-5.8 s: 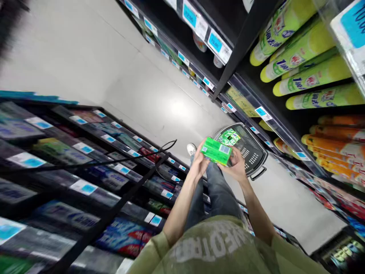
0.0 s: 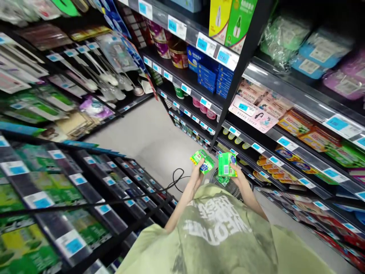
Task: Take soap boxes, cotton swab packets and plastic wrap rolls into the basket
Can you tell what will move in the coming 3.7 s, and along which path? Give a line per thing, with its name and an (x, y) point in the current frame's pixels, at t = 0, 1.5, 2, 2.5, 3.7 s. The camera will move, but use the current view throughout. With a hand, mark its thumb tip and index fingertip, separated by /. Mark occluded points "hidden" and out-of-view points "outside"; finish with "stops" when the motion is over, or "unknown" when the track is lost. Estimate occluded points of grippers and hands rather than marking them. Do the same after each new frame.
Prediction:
green soap pack: (202, 161) (208, 190) (208, 196) (210, 190) (219, 154)
green soap pack: (227, 164) (243, 137) (242, 130) (240, 123) (233, 125)
left hand: (204, 157)/(204, 156) (209, 193)/(212, 180) (208, 196)/(209, 185) (212, 191)/(212, 178) (224, 160)/(218, 145)
right hand: (228, 163)/(228, 162) (242, 141)/(251, 125) unknown

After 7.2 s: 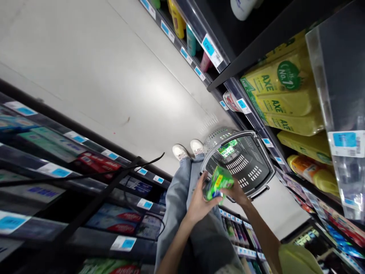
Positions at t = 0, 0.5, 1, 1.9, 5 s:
green soap pack: (219, 183) (201, 195) (214, 246) hidden hidden
left hand: (220, 198)/(209, 175) (200, 201)/(194, 184) (225, 262)/(209, 223) unknown

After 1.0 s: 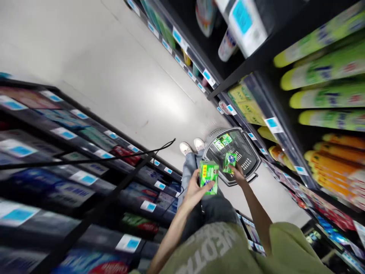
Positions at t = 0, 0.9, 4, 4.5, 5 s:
green soap pack: (209, 177) hidden hidden hidden (229, 241)

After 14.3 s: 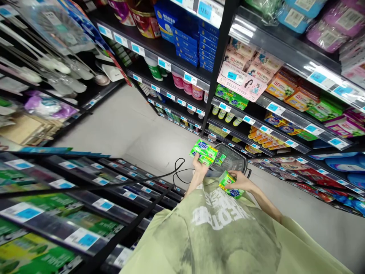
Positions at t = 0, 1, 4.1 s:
green soap pack: (204, 152) (211, 157) hidden
green soap pack: (231, 185) (239, 158) (252, 90)
left hand: (197, 149)/(201, 148) (212, 154)/(210, 154) unknown
right hand: (226, 187)/(225, 172) (243, 158)/(244, 154) (251, 93)/(256, 89)

